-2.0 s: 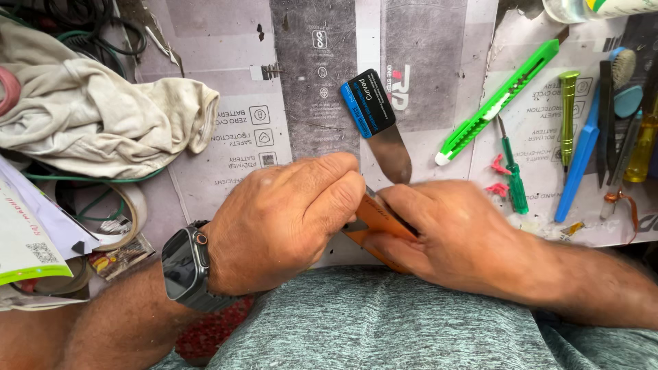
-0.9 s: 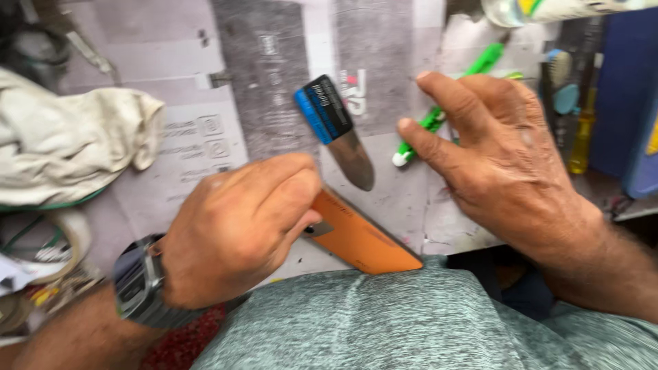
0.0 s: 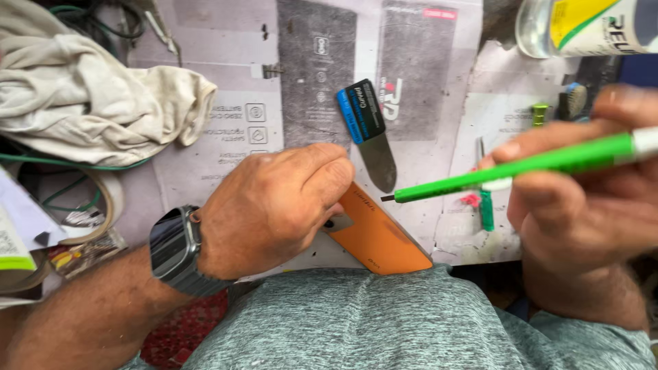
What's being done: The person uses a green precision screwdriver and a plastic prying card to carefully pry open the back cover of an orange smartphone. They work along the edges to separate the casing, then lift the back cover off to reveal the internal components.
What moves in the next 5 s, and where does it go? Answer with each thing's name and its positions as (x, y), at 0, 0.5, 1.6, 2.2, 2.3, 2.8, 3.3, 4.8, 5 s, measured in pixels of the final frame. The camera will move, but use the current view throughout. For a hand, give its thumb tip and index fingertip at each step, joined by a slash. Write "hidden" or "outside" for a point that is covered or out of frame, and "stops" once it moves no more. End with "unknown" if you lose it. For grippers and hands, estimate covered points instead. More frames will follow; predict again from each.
orange smartphone: (370, 229) (370, 229) (366, 232) (365, 224) (366, 224) (371, 214) (369, 203) stops
green utility knife: (529, 166) (435, 211) (479, 207) (474, 197) (485, 195) (492, 186) (474, 194) (503, 201) (491, 204)
left hand: (345, 212)/(334, 185) (343, 215)/(350, 170) (333, 202)/(344, 177) (344, 203)/(328, 194) (346, 199)/(333, 189) (348, 205)/(355, 158) (349, 201)/(358, 130) (354, 189)/(380, 156) (351, 189)/(377, 164)
right hand: (537, 177)/(589, 108) (423, 222)/(457, 187) (450, 197)/(441, 177) (460, 193)/(453, 171) (468, 191)/(460, 171) (484, 194)/(465, 169) (460, 206)/(456, 173) (420, 185)/(425, 160) (411, 186)/(415, 161)

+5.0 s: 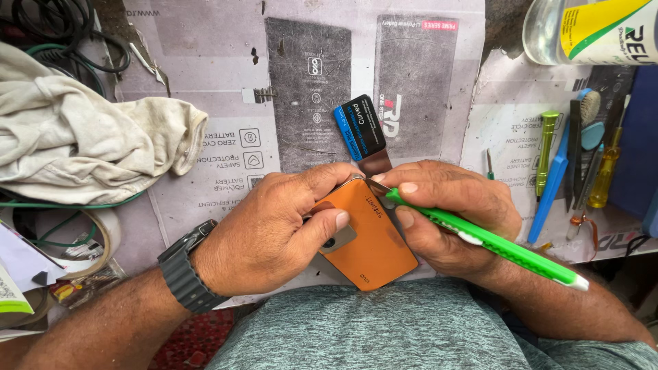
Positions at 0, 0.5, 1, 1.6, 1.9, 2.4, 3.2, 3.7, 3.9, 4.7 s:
orange smartphone: (363, 233) (361, 233) (361, 234) (363, 231) (365, 231) (359, 234) (348, 237) (350, 237) (351, 235) (364, 234)
green utility knife: (481, 235) (479, 233) (483, 237) (481, 241) (480, 247) (509, 222) (501, 207) (503, 200) (517, 208) (498, 221)
left hand: (340, 217)/(367, 189) (338, 217)/(365, 177) (340, 218)/(363, 185) (343, 215)/(363, 180) (344, 216)/(364, 188) (340, 216)/(364, 191) (336, 218)/(355, 188) (337, 219)/(351, 192) (336, 221)/(352, 194) (348, 213)/(363, 192)
right hand: (402, 211)/(404, 188) (399, 209)/(401, 185) (404, 208)/(408, 187) (405, 203)/(412, 189) (399, 214)/(415, 195) (402, 206)/(410, 186) (386, 194)/(385, 178) (394, 191)/(391, 176) (410, 198)/(415, 179) (420, 201)/(434, 181)

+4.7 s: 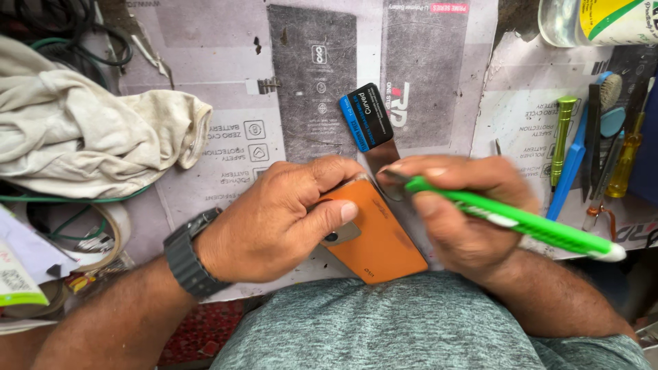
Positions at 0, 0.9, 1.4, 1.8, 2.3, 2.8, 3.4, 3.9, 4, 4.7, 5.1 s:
orange smartphone: (368, 230) (379, 248) (364, 259) (387, 214) (396, 235) (403, 234) (398, 233) (406, 212) (405, 196) (443, 182) (476, 160)
green utility knife: (509, 216) (486, 305) (479, 144) stops
left hand: (352, 209)/(367, 188) (340, 225)/(346, 229) (330, 248)/(314, 260) (344, 207)/(348, 170) (347, 213)/(331, 187) (355, 219)/(336, 182) (347, 212)/(326, 174) (303, 150)/(298, 93) (302, 151)/(302, 99) (350, 189)/(351, 170) (280, 297)/(357, 204)
right hand: (426, 195)/(439, 175) (401, 264)/(440, 247) (409, 321)/(475, 217) (387, 281)/(384, 171) (434, 250)/(363, 170) (437, 242)/(365, 175) (444, 254)/(371, 183) (499, 329)/(472, 144) (452, 316)/(471, 133) (533, 212)/(499, 139) (541, 153)/(484, 134)

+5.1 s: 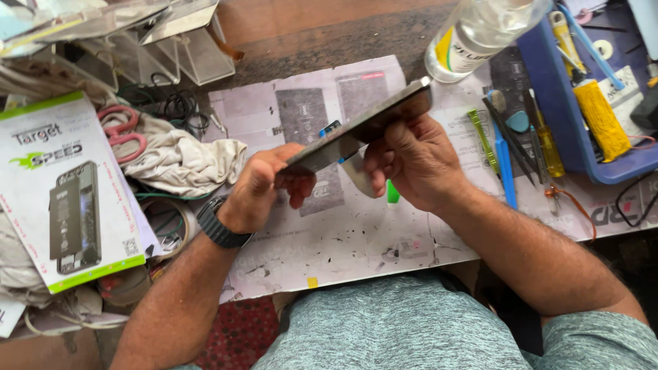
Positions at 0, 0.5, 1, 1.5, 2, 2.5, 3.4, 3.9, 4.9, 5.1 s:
orange smartphone: (358, 132) (359, 125) (349, 138) (329, 161) (331, 159) (324, 161) (323, 169) (319, 161) (302, 167) (286, 174)
left hand: (253, 171)/(313, 176) (316, 177)/(313, 171) (295, 182)/(304, 185) (266, 157)/(283, 119) (266, 149)/(285, 126) (248, 127)/(283, 122) (271, 139)/(285, 117) (269, 141)/(280, 109) (264, 149)/(261, 130) (272, 157)/(268, 120)
right hand: (399, 127)/(375, 129) (407, 122)/(386, 106) (400, 139)/(399, 99) (373, 143)/(344, 147) (366, 145)/(343, 157) (387, 146)/(344, 138) (369, 214)/(338, 157) (359, 222)/(355, 129) (352, 225)/(335, 182) (343, 226)/(323, 214)

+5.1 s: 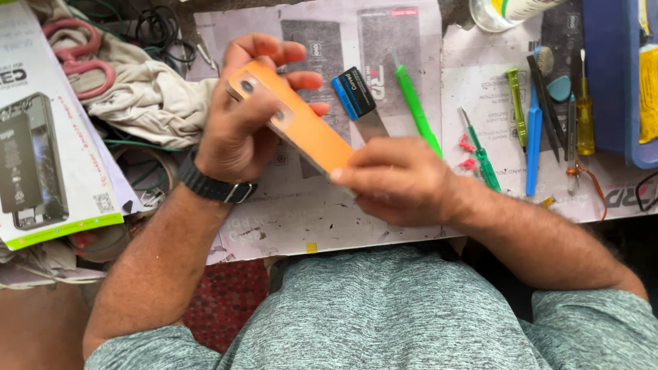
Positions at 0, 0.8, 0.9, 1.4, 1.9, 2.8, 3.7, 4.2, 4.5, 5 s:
orange smartphone: (295, 121) (298, 134) (298, 132) (304, 135) (315, 131) (322, 142) (317, 146) stops
green utility knife: (415, 108) (415, 108) (411, 99) (411, 117) (493, 117) (452, 61) (441, 66) (440, 69) (442, 74) (441, 78)
left hand: (278, 97)/(274, 46) (253, 84)/(307, 56) (254, 81)/(306, 56) (258, 88)/(306, 54) (299, 97)/(332, 65) (330, 127)/(332, 62) (328, 129)/(326, 58) (329, 130)/(325, 54) (329, 129)/(324, 54) (329, 131)/(325, 65)
right hand: (357, 189)/(338, 176) (376, 118)/(389, 92) (389, 112)/(401, 73) (426, 95)/(400, 74) (435, 106)/(421, 72) (366, 96)/(356, 69) (349, 97)/(343, 77) (350, 100)/(344, 76) (348, 99)/(340, 77) (345, 97)/(341, 78)

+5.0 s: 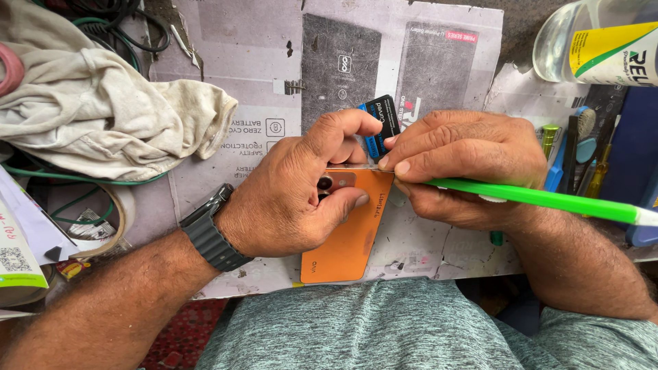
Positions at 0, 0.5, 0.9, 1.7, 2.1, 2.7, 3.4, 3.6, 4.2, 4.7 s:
green utility knife: (526, 196) (527, 198) (525, 195) (520, 129) (502, 107) (504, 107) (507, 108) (508, 111) (527, 130) (531, 151)
left hand: (358, 196)/(374, 120) (359, 194)/(364, 108) (361, 194)/(365, 110) (360, 196)/(367, 110) (361, 195)/(369, 111) (362, 194)/(368, 116) (369, 199)/(374, 143) (367, 198)/(374, 165) (369, 202)/(375, 171) (363, 203)/(375, 176)
right hand: (399, 179)/(406, 166) (400, 178)/(409, 166) (404, 177)/(410, 161) (412, 163)/(414, 148) (411, 165)/(412, 150) (412, 166)/(413, 151) (417, 170)/(416, 156) (418, 171)/(415, 159) (417, 177)/(421, 167) (418, 187)/(421, 171)

